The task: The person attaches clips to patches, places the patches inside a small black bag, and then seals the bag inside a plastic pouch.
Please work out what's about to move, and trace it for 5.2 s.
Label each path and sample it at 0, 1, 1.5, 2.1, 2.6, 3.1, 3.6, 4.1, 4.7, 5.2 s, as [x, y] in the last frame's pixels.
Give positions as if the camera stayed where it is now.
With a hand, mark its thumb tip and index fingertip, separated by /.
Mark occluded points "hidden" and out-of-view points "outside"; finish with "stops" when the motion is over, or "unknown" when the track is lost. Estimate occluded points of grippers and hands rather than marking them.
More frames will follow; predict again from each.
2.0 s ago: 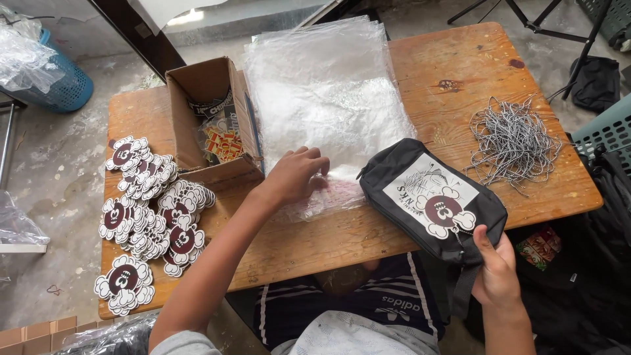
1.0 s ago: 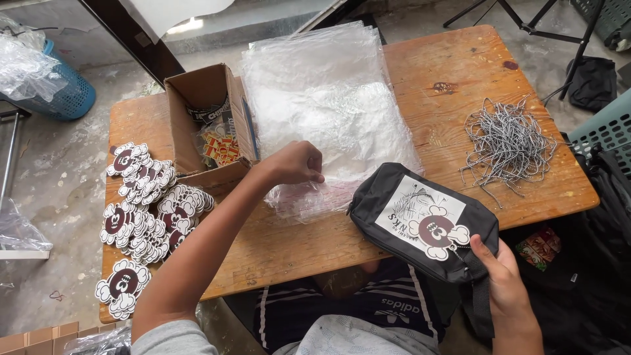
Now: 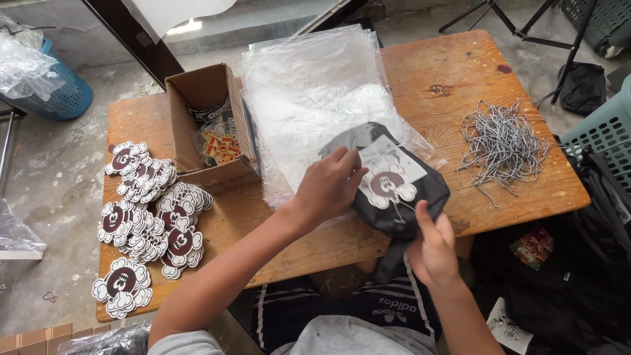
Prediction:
small black bag with white label and cartoon tag: [386, 179] [352, 108] [348, 110] [344, 105] [347, 110] stops
black sticker with white lettering: hidden hidden hidden hidden hidden hidden hidden hidden [250, 130] [380, 203]
left hand: [362, 171]/[357, 171] [334, 215]/[336, 180] [291, 213]/[295, 201] [351, 162]/[342, 126] [346, 167]/[337, 139] [232, 160]/[221, 146] [228, 159]/[221, 155] [227, 160]/[220, 155] [305, 194]/[297, 167] [319, 195]/[328, 188]
right hand: [422, 199]/[411, 190] [387, 129]/[372, 130] [372, 169]/[379, 153] [346, 149]/[356, 113] [342, 160]/[352, 121] [229, 106]/[231, 101] [213, 111]/[212, 114] [208, 108]/[210, 111] [304, 139]/[298, 130] [416, 216]/[402, 212]

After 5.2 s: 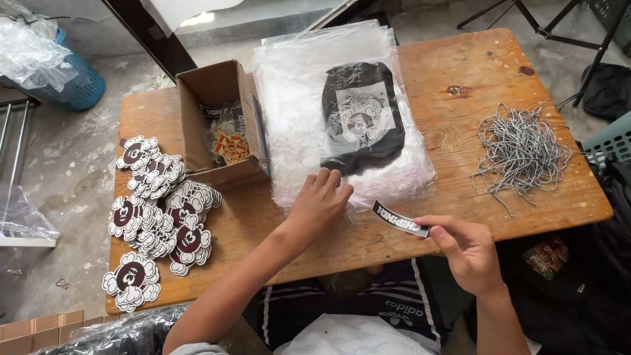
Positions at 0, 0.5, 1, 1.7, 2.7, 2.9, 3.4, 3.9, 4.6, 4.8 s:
small black bag with white label and cartoon tag: [362, 115] [362, 115] [362, 115] [362, 115] [362, 115] [369, 125] [372, 122] [372, 121] [370, 105] [387, 85]
clear plastic pouch: [340, 116] [344, 117] [340, 113] [343, 116] [344, 112] [340, 109] [341, 108] [342, 108] [350, 98] [374, 77]
black sticker with white lettering: [400, 220] [374, 187] [357, 96] [361, 92] [361, 92] [365, 101] [367, 98] [366, 100] hidden hidden
left hand: [330, 199]/[340, 192] [348, 171]/[352, 173] [356, 169]/[361, 169] [309, 201]/[326, 174] [299, 196]/[303, 188] [300, 166]/[300, 165] [309, 169]/[301, 161] [354, 183]/[368, 158] [362, 144]/[375, 123] [341, 140]/[340, 118]
right hand: [433, 228]/[418, 223] [367, 202]/[370, 184] [336, 126]/[361, 106] [369, 206]/[396, 167] [431, 172]/[418, 172] [430, 137]/[419, 153] [421, 128]/[415, 144] [418, 128]/[416, 144] [374, 146]/[376, 125] [400, 102]/[417, 86]

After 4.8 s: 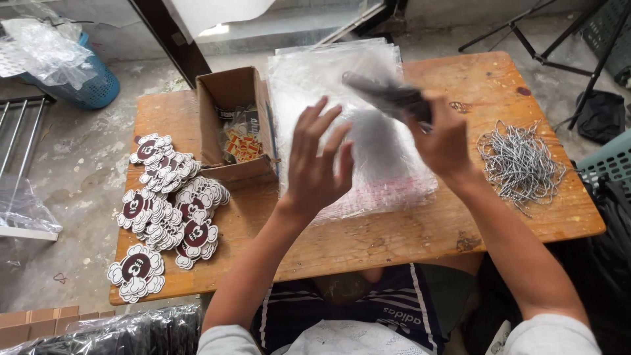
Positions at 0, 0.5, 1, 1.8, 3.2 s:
small black bag with white label and cartoon tag: [391, 99] [233, 270] outside outside outside
clear plastic pouch: [380, 91] [263, 238] outside outside outside
left hand: [351, 143]/[352, 122] [219, 267]/[164, 243] outside outside outside
right hand: [404, 114]/[420, 100] [341, 226]/[327, 215] outside [184, 331]/[184, 309] [189, 332]/[190, 324]

